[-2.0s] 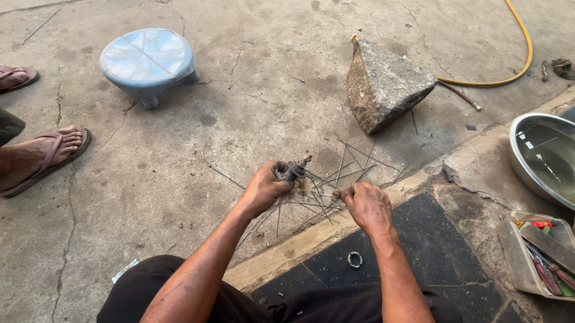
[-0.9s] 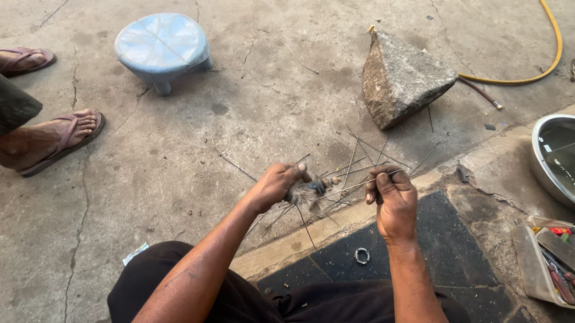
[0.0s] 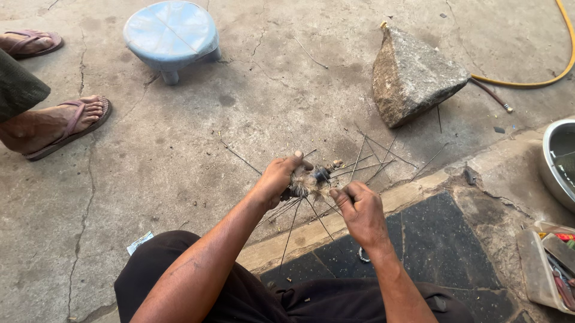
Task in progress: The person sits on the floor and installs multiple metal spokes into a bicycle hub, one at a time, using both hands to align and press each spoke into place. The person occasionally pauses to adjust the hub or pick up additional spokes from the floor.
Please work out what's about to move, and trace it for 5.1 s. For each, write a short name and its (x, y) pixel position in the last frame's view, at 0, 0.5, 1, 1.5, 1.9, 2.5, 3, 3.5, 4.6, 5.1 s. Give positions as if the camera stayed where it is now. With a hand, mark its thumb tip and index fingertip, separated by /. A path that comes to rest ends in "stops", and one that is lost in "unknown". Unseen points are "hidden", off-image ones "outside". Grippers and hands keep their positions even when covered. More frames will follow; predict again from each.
metal bicycle hub with attached spokes: (309, 183) (301, 167) (304, 170) (287, 150) (263, 138) (284, 149) (291, 139) (295, 148) (323, 179) (327, 187)
fuzzy tan hub-cleaning brush ring: (310, 185) (304, 167) (312, 174) (298, 153) (269, 134) (293, 149) (307, 142) (314, 154) (327, 203) (326, 210)
thin metal spoke: hidden hidden hidden hidden hidden hidden hidden hidden (344, 181) (383, 189)
left hand: (297, 152)/(310, 168) (284, 150)/(296, 156) (307, 161)/(305, 169) (283, 143)/(290, 143) (249, 126)/(262, 124) (276, 137)/(288, 138) (291, 146)/(292, 127) (297, 151)/(305, 140) (329, 192)/(322, 184) (336, 201)/(327, 191)
right hand: (330, 189)/(342, 204) (283, 215)/(277, 220) (285, 220)/(283, 229) (280, 252)/(284, 257) (287, 267)/(291, 258) (297, 221)/(293, 216) (311, 206)/(308, 209) (316, 207)/(311, 203) (341, 186)/(341, 180) (439, 174)/(439, 174)

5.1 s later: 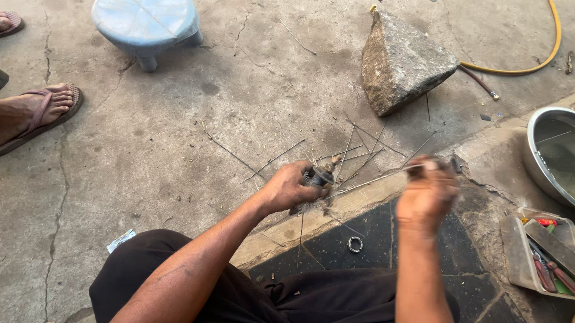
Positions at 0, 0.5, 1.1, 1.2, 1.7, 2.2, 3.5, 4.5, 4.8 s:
metal bicycle hub with attached spokes: (316, 179) (321, 196) (304, 159) (302, 159) (321, 189) (314, 195) (311, 205) (221, 156) (192, 126)
fuzzy tan hub-cleaning brush ring: (315, 202) (330, 222) (322, 182) (322, 179) (340, 179) (333, 168) (318, 185) (366, 188) (379, 158)
thin metal spoke: (373, 180) (446, 171) (429, 184) stops
left hand: (326, 193)/(316, 183) (327, 213)/(322, 200) (307, 170)/(312, 157) (305, 168)/(309, 153) (323, 197)/(327, 181) (327, 178)/(314, 175) (318, 161)/(308, 162) (211, 131)/(238, 111) (172, 105)/(198, 96)
right hand: (428, 164)/(428, 164) (477, 168)/(469, 166) (377, 169)/(369, 170) (328, 194)/(333, 173) (348, 176)/(349, 173) (348, 173)/(344, 171) (320, 188)/(315, 190) (380, 182)/(387, 182) (403, 174)/(401, 174)

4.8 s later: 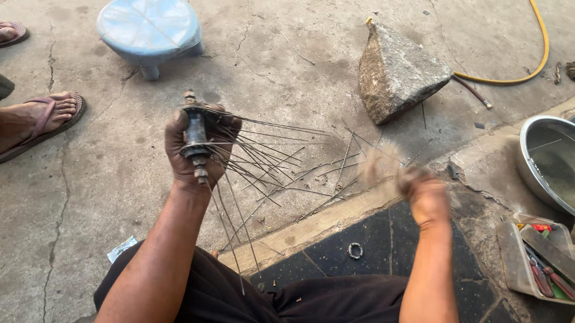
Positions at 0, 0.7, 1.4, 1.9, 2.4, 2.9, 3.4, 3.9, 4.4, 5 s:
metal bicycle hub with attached spokes: (196, 134) (242, 154) (256, 153) (308, 169) (317, 196) (310, 184) (323, 188) (326, 187) (333, 191) (324, 177)
fuzzy tan hub-cleaning brush ring: (379, 165) outside stops
left hand: (177, 114)/(203, 105) (236, 132)/(255, 128) (245, 135)/(251, 136) (301, 160)/(314, 170) (313, 227)/(304, 214) (297, 212)/(292, 202) (308, 210)/(297, 204) (315, 208)/(301, 207) (319, 214)/(303, 210) (314, 193)/(305, 199)
right hand: (401, 181)/(399, 181) (383, 174)/(376, 174) (279, 235)/(271, 230) (383, 197)/(374, 166) (355, 185)/(354, 163) (344, 181)/(347, 171) (368, 173)/(370, 159) (357, 175)/(354, 177) (355, 184)/(356, 192) (340, 206)/(343, 206)

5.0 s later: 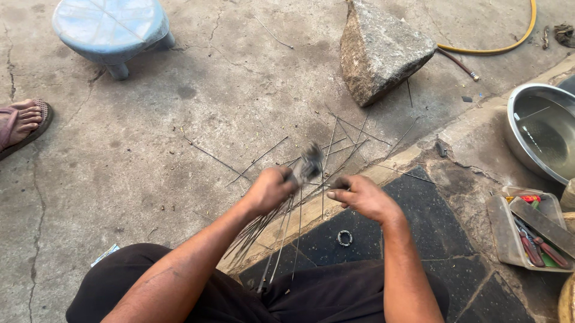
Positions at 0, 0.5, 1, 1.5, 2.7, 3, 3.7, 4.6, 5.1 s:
metal bicycle hub with attached spokes: (308, 166) (307, 149) (311, 176) (301, 164) (307, 151) (300, 141) (318, 158) (324, 176) (317, 177)
left hand: (300, 183)/(292, 190) (300, 177)/(288, 180) (295, 204)/(290, 198) (287, 186)/(285, 188) (283, 181)/(288, 185) (283, 167)/(295, 158) (307, 194)/(303, 195) (320, 215)/(318, 207) (323, 204)/(313, 198)
right hand: (327, 195)/(331, 194) (316, 187)/(319, 177) (324, 167)/(328, 165) (320, 165)/(324, 163) (305, 178)/(308, 176) (315, 175)/(316, 179) (333, 165)/(333, 161) (342, 173)/(340, 171) (348, 175)/(348, 173)

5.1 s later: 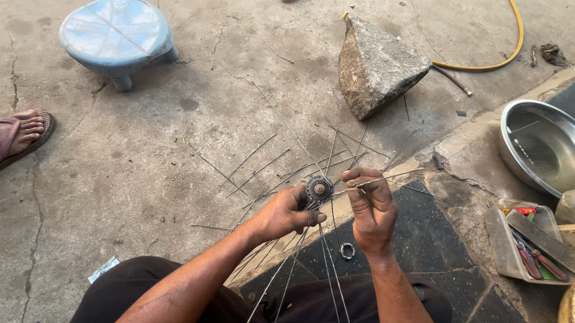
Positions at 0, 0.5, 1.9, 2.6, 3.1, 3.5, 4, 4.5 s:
metal bicycle hub with attached spokes: (319, 189) (316, 190) (312, 183) (312, 178) (304, 168) (295, 163) (305, 171) (286, 154)
left hand: (325, 217)/(314, 210) (316, 195)/(307, 211) (317, 207)/(301, 205) (316, 204)/(305, 198) (299, 176)/(301, 187) (290, 171)/(292, 182) (302, 182)/(296, 192) (285, 164)/(285, 174)
right hand: (351, 188)/(351, 186) (336, 183)/(346, 186) (321, 184)/(329, 184) (338, 182)/(339, 173) (331, 180)/(329, 177) (323, 184)/(321, 183) (302, 197)/(298, 197) (305, 209)/(302, 205)

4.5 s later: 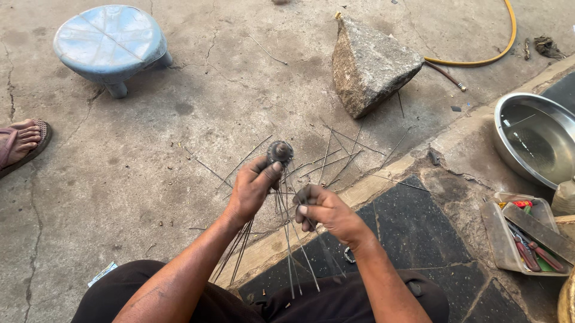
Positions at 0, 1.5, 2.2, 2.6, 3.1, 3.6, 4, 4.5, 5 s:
metal bicycle hub with attached spokes: (280, 154) (296, 173) (303, 177) (305, 182) (310, 186) (315, 193) (311, 187) (311, 187) (285, 161)
thin metal spoke: hidden hidden hidden (320, 182) (408, 202) (354, 142) (326, 110) stops
left hand: (280, 165)/(280, 175) (296, 190)/(293, 187) (304, 196)/(302, 193) (307, 202)/(303, 197) (311, 209)/(306, 207) (315, 216)/(307, 216) (311, 205)/(307, 206) (310, 206)/(306, 208) (287, 177)/(288, 176)
right hand: (301, 209)/(298, 205) (311, 195)/(311, 192) (314, 188)/(317, 169) (319, 184)/(317, 178) (453, 188)/(448, 189) (357, 176)/(347, 158) (333, 181)/(328, 177) (340, 187)/(342, 157) (301, 217)/(305, 207)

